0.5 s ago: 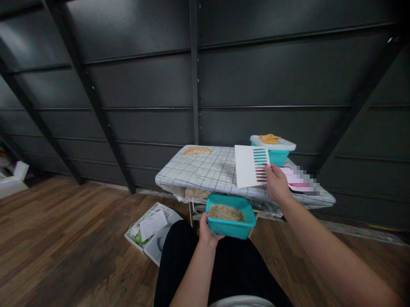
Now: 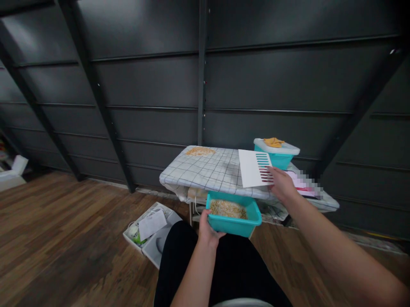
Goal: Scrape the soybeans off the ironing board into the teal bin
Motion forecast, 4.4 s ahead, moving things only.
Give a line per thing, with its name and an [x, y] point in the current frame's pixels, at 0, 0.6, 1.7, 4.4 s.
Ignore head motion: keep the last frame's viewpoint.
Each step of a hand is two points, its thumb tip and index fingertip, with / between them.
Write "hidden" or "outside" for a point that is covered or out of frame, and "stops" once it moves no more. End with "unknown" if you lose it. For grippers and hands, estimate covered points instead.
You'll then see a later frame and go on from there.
white slotted scraper: [256, 168] [237, 173] [238, 186] [271, 204]
left hand: [211, 210]/[216, 208] [210, 208]/[216, 207] [209, 207]/[216, 205] [216, 216]/[220, 216]
right hand: [267, 166]/[265, 167] [242, 167]/[236, 167] [244, 179]/[236, 175] [283, 217]/[281, 217]

